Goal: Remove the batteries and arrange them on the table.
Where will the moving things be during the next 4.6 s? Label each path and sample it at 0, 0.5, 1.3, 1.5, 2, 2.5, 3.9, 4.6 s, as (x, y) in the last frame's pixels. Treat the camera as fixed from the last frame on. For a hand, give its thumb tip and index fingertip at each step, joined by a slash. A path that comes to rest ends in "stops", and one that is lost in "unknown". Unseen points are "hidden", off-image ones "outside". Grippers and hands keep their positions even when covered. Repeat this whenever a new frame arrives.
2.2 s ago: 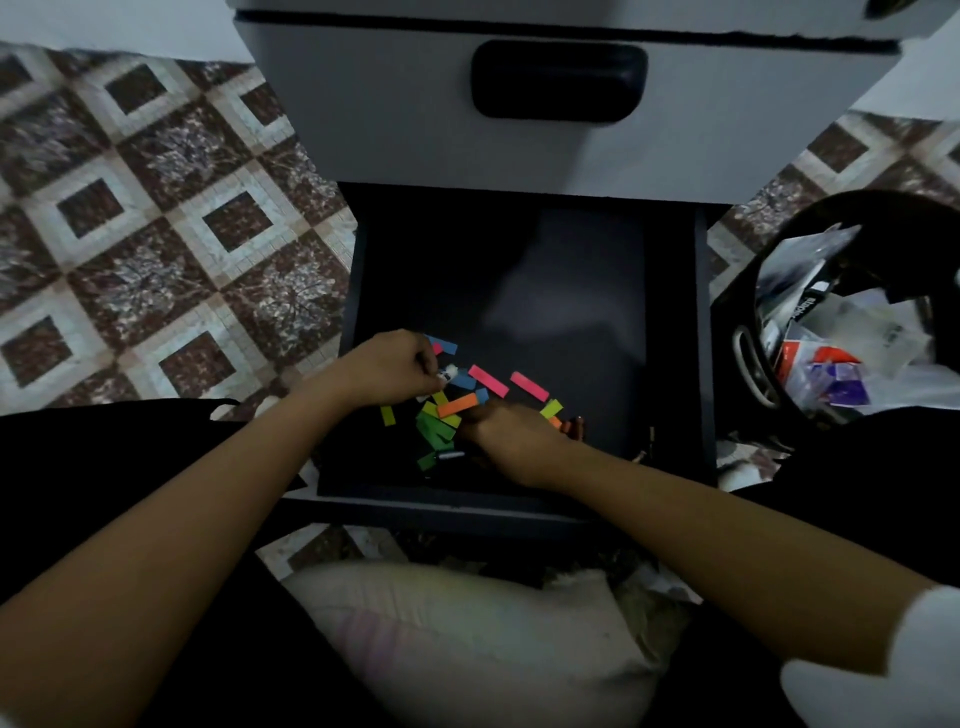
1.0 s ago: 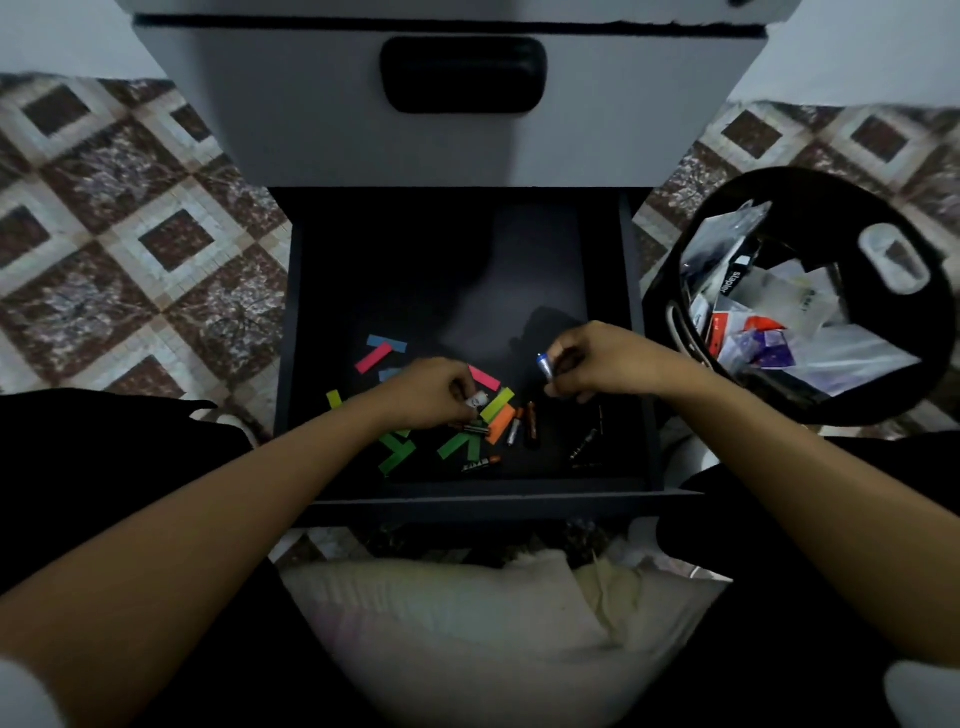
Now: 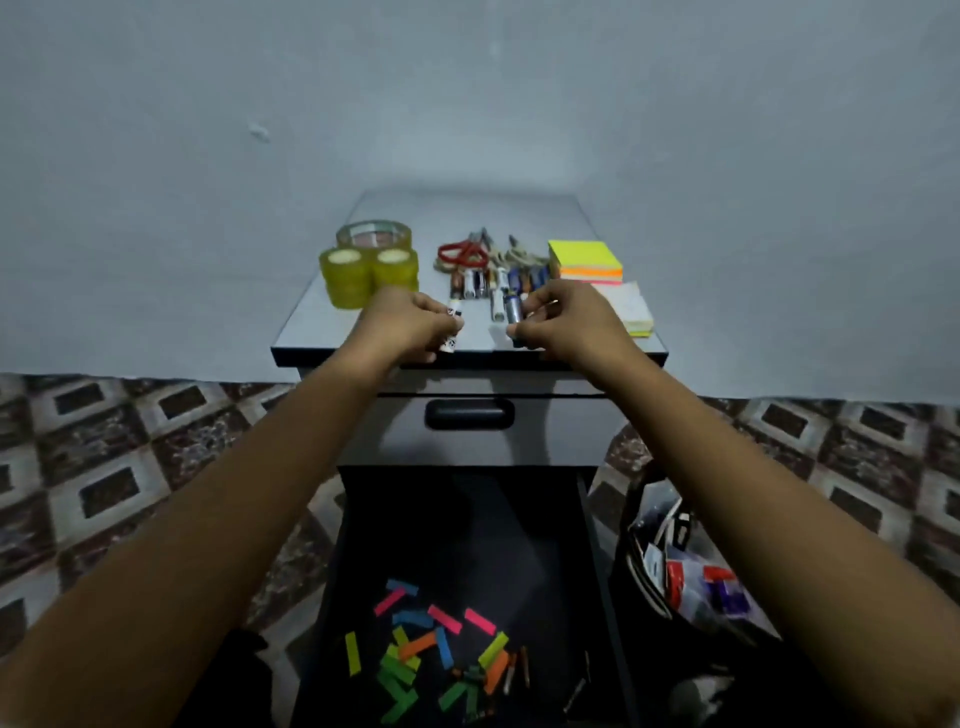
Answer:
white battery: (451, 326) (457, 326) (482, 308) stops
blue battery: (514, 315) (504, 310) (491, 303) stops
pair of small orange batteries: (472, 662) (472, 662) (472, 662) (472, 662) (472, 662) (472, 662) (483, 664) (491, 637)
pair of copper and orange batteries: (518, 669) (518, 669) (518, 669) (518, 669) (518, 669) (518, 669) (518, 633) (523, 643)
left hand: (463, 323)/(456, 325) (468, 307)/(450, 311) (484, 312)/(483, 299) (482, 311)/(481, 297) (477, 318)/(473, 291) (468, 520)/(472, 505) (486, 673)/(483, 666) (488, 655)/(491, 653)
right hand: (502, 329)/(524, 315) (482, 298)/(489, 301) (503, 310)/(503, 302) (503, 308)/(502, 296) (498, 327)/(502, 313) (507, 551)/(500, 530) (520, 632)/(507, 623) (529, 641)/(517, 635)

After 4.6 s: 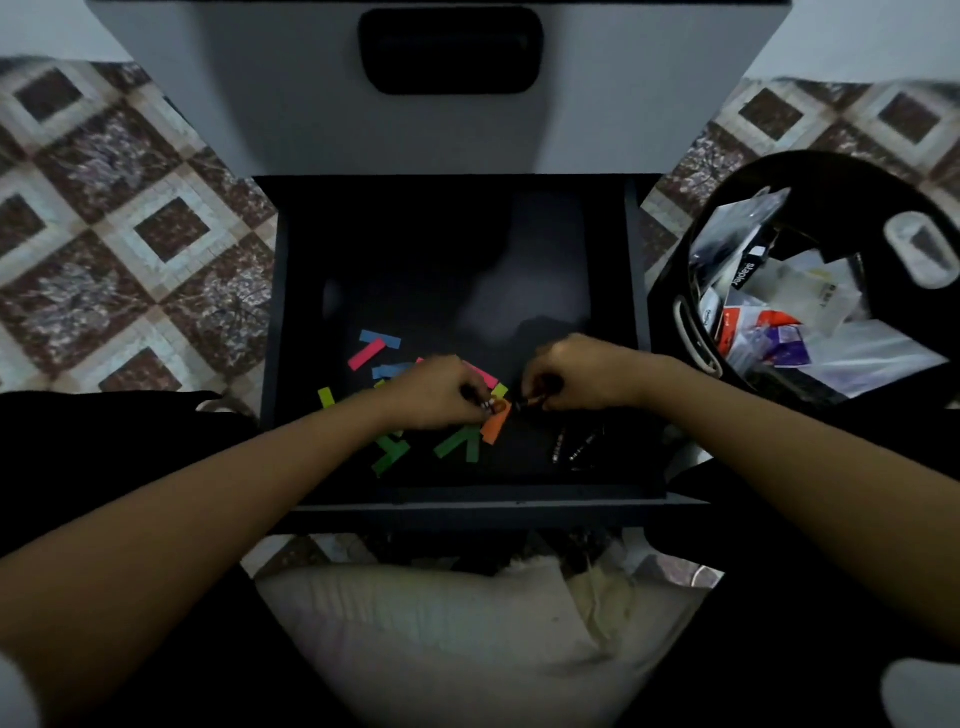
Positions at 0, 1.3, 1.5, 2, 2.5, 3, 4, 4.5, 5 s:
pair of small orange batteries: (492, 402) (494, 363) (490, 320) outside outside outside outside outside outside
pair of copper and orange batteries: (531, 402) (529, 326) (529, 266) outside outside outside outside outside outside
left hand: (488, 413)/(492, 409) (496, 367)/(496, 368) (493, 324)/(496, 324) outside outside outside outside outside outside
right hand: (538, 399)/(523, 392) (530, 337)/(514, 324) (528, 277)/(517, 256) outside outside outside outside outside outside

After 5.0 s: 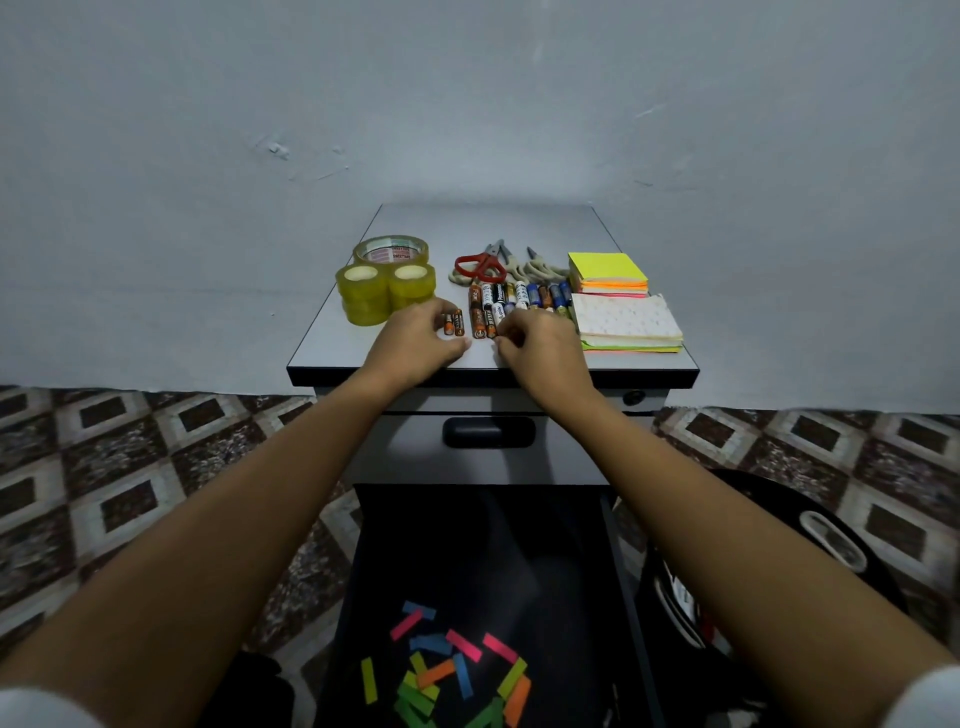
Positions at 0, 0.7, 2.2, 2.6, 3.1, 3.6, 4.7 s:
black and copper battery: outside outside outside outside (544, 707) (484, 661) (421, 618)
pair of black batteries: (603, 723) (603, 723) hidden (563, 636) (573, 610) (574, 678) hidden
left hand: (470, 338)/(454, 304) (466, 336)/(449, 302) (510, 643)/(516, 620) (531, 686)/(536, 681) outside (491, 669)/(494, 675) (425, 605)/(431, 605)
right hand: (498, 331)/(500, 324) (499, 334)/(499, 326) (583, 704)/(579, 710) (566, 642)/(556, 630) (566, 620)/(554, 603) (577, 682)/(565, 682) (601, 692)/(603, 691)

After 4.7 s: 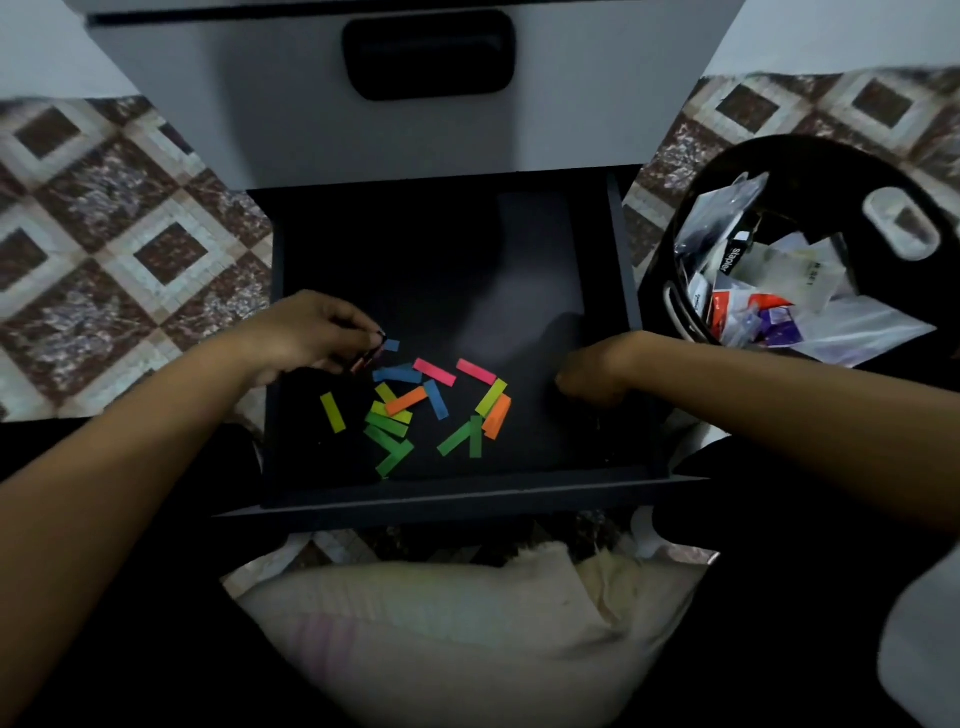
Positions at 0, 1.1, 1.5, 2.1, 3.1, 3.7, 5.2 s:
black and copper battery: (367, 354) (371, 151) outside outside outside outside outside
pair of black batteries: hidden (491, 91) outside outside outside outside outside
left hand: (378, 338)/(384, 338) (375, 126)/(372, 124) outside outside outside outside outside
right hand: (588, 403)/(588, 401) (503, 104)/(480, 77) outside outside outside outside outside

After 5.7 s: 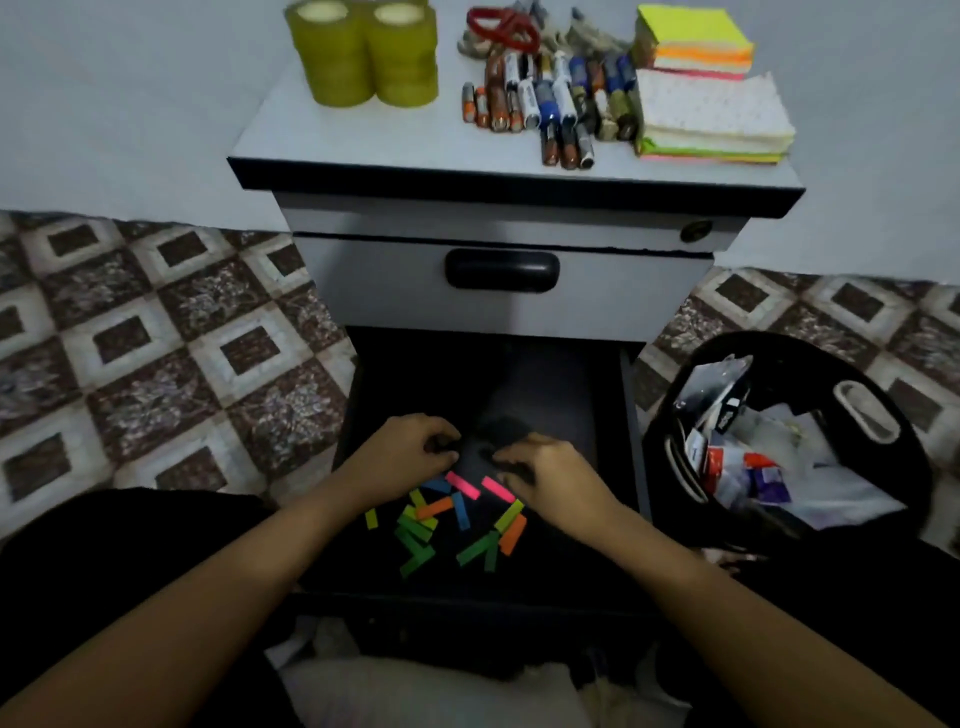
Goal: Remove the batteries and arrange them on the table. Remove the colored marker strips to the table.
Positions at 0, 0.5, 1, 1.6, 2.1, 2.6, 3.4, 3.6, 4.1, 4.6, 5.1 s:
pink marker strip: (462, 485) (462, 485) (466, 489) (460, 472) (436, 483) (441, 506) (438, 499) (445, 501) (440, 490) stops
pink marker strip: (498, 489) (494, 487) (502, 482) (510, 507) (502, 501) (504, 491) (508, 520) (513, 515) (506, 518) (514, 506) (509, 514)
left hand: (455, 451)/(459, 429) (432, 481)/(436, 477) (464, 479)/(474, 464) (462, 471)/(458, 455) (441, 483)/(436, 468) (442, 506)/(444, 482) (445, 497)/(435, 486) (445, 501)/(440, 486) (439, 492)/(433, 483) (449, 488)/(435, 479) (447, 487)/(434, 478)
right hand: (501, 471)/(492, 448) (497, 490)/(504, 475) (504, 490)/(506, 473) (508, 508)/(509, 494) (506, 501)/(499, 485) (509, 496)/(500, 479) (507, 516)/(507, 500) (510, 518)/(514, 502) (502, 519)/(499, 495) (513, 507)/(516, 492) (511, 515)/(507, 491)

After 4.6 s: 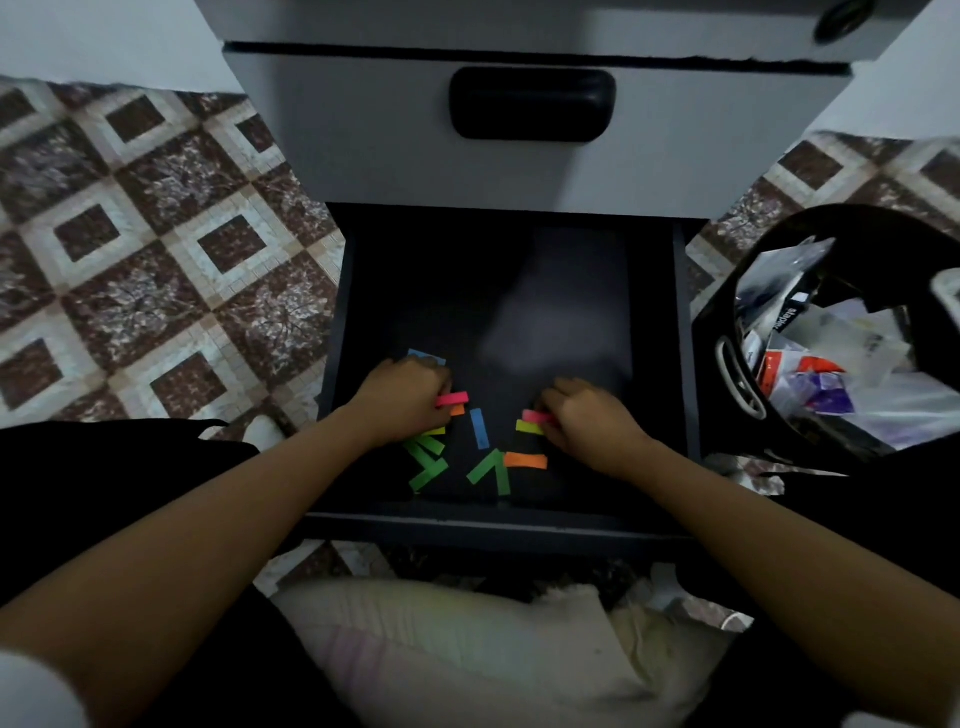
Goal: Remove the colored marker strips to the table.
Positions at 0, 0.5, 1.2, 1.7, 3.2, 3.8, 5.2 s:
pink marker strip: (451, 399) (451, 398) (452, 403) (454, 395) outside outside hidden
pink marker strip: (535, 417) (530, 426) (531, 437) (525, 426) outside outside hidden
left hand: (462, 398)/(446, 389) (460, 398)/(445, 387) (456, 401)/(447, 390) (455, 400)/(448, 394) outside outside (451, 397)/(457, 389)
right hand: (534, 418)/(538, 402) (532, 428)/(527, 401) (529, 435)/(529, 411) (527, 423)/(528, 403) outside outside (538, 407)/(545, 384)

